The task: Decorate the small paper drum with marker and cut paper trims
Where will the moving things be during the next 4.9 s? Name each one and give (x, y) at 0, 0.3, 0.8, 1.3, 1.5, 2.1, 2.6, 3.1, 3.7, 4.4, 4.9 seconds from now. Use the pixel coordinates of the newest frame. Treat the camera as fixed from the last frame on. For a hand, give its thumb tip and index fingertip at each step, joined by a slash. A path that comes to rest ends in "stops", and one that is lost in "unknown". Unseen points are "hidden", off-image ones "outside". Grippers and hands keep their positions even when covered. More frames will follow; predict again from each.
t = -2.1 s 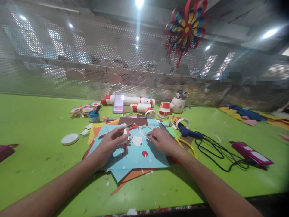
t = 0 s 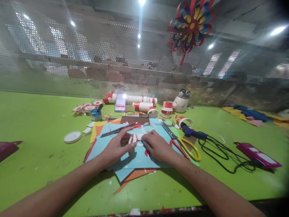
small white paper drum: (133, 140) (130, 136) (126, 130) (129, 133) (129, 133) (129, 134) (129, 134) (128, 134) (128, 135) (126, 136) (125, 133)
small white paper piece: (140, 137) (139, 137) (139, 137) (139, 137) (140, 137) (137, 145) stops
left hand: (137, 142)/(136, 129) (134, 139)/(132, 129) (130, 132)/(128, 124) (133, 135)/(131, 125) (133, 135)/(132, 126) (134, 135)/(132, 127) (134, 136)/(133, 126) (134, 139)/(133, 127) (133, 141)/(130, 126) (131, 140)/(130, 126) (131, 136)/(128, 128)
right hand: (144, 142)/(141, 144) (149, 134)/(147, 134) (151, 134)/(149, 135) (149, 135)/(147, 135) (147, 136)/(145, 137) (150, 133)/(146, 129) (167, 119)/(164, 119) (167, 120)/(164, 121) (169, 118)/(166, 118) (152, 132)/(149, 133) (152, 133)/(149, 134)

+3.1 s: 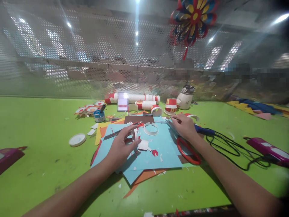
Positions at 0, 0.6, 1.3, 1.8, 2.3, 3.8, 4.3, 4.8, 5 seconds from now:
small white paper drum: (135, 135) (134, 136) (133, 135) (132, 134) (135, 134) hidden hidden hidden (74, 141)
left hand: (140, 140)/(138, 127) (139, 141)/(135, 126) (137, 140)/(135, 126) (137, 137)/(133, 128) (139, 136)/(135, 126) (86, 135)/(87, 138) (93, 128)/(90, 128) (116, 133)/(113, 132) (134, 171)/(134, 161)
right hand: (172, 118)/(170, 119) (174, 116)/(172, 116) (158, 131)/(155, 132) (158, 132)/(155, 133) (158, 132)/(154, 132) (158, 131)/(156, 133) (161, 128)/(158, 129) (163, 134)/(161, 136) (157, 172)/(154, 168)

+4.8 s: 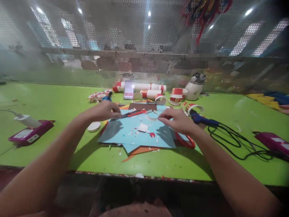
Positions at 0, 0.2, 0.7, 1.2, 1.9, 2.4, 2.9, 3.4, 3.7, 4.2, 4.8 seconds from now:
orange paper sheet: (142, 150) (142, 150) (137, 153) (140, 153) (142, 161) (163, 164) (152, 135) (160, 137) (149, 138) (154, 147) (154, 180)
thin orange paper strip: hidden hidden hidden hidden (119, 174) (140, 153) (148, 136) (155, 121) (160, 112) (158, 114) (156, 116)
left hand: (120, 117)/(117, 116) (131, 146)/(132, 139) (127, 147)/(125, 142) (124, 146)/(127, 142) (123, 140)/(125, 139) (132, 171)/(144, 151) (142, 113)/(139, 116) unknown
right hand: (160, 120)/(159, 122) (151, 150)/(148, 147) (147, 152)/(148, 155) (149, 154)/(151, 157) (159, 168)/(153, 171) (186, 175)/(185, 179) (177, 133)/(176, 135) (178, 137)/(185, 155) (161, 135)/(161, 148) (170, 135)/(165, 139) (176, 115)/(172, 123)

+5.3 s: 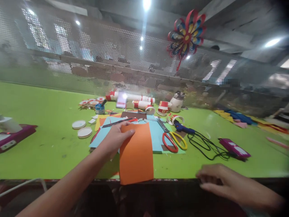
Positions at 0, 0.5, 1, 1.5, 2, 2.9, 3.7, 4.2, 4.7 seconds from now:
orange paper sheet: (136, 154) (141, 162) (141, 156) (148, 130) (143, 152) stops
left hand: (139, 131)/(136, 127) (144, 134)/(141, 131) (141, 131)/(141, 131) (148, 127)/(150, 127) (137, 172)/(138, 178) (134, 168)/(138, 164) (132, 167)/(137, 160) (132, 167)/(138, 161) unknown
right hand: (200, 182)/(201, 184) (151, 134)/(150, 136) (157, 130)/(153, 132) (166, 129)/(163, 127) (159, 177)/(152, 174) (156, 166)/(160, 175) (156, 168)/(159, 174) stops

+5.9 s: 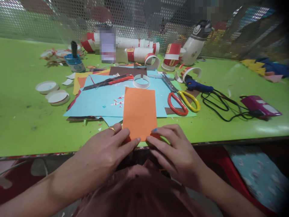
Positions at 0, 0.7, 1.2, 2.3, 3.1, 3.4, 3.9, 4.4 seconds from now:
orange paper sheet: (140, 115) (146, 116) (142, 111) (142, 111) (135, 117) (135, 115) (138, 114) (137, 115)
left hand: (125, 153)/(138, 143) (121, 151)/(138, 141) (125, 150)/(138, 142) (116, 153)/(133, 144) (126, 140)/(129, 136) (124, 140)/(127, 136) (126, 138)/(130, 136) (121, 133)/(123, 134)
right hand: (157, 148)/(148, 139) (160, 158)/(155, 140) (153, 163)/(152, 140) (162, 157)/(156, 141) (150, 151)/(151, 143) (151, 152)/(150, 142) (146, 157)/(139, 139) (138, 156)/(133, 138)

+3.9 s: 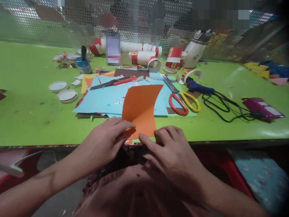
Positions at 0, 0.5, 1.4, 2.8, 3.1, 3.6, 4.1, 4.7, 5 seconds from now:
orange paper sheet: (140, 112) (139, 113) (137, 113) (139, 114) (138, 114) (137, 114) (134, 115) (143, 87) (148, 59)
left hand: (129, 133)/(132, 132) (124, 128)/(126, 130) (117, 139)/(125, 137) (136, 155)/(132, 134) (128, 155)/(124, 135) (128, 153)/(124, 135) (125, 151)/(122, 135) (130, 119)/(136, 119) (146, 75)/(149, 83)
right hand: (146, 152)/(140, 135) (139, 151)/(134, 134) (137, 148)/(128, 134) (151, 153)/(147, 136) (151, 153)/(147, 136) (162, 141)/(159, 128) (149, 123)/(148, 109) (159, 90)/(166, 72) (160, 73)/(166, 58)

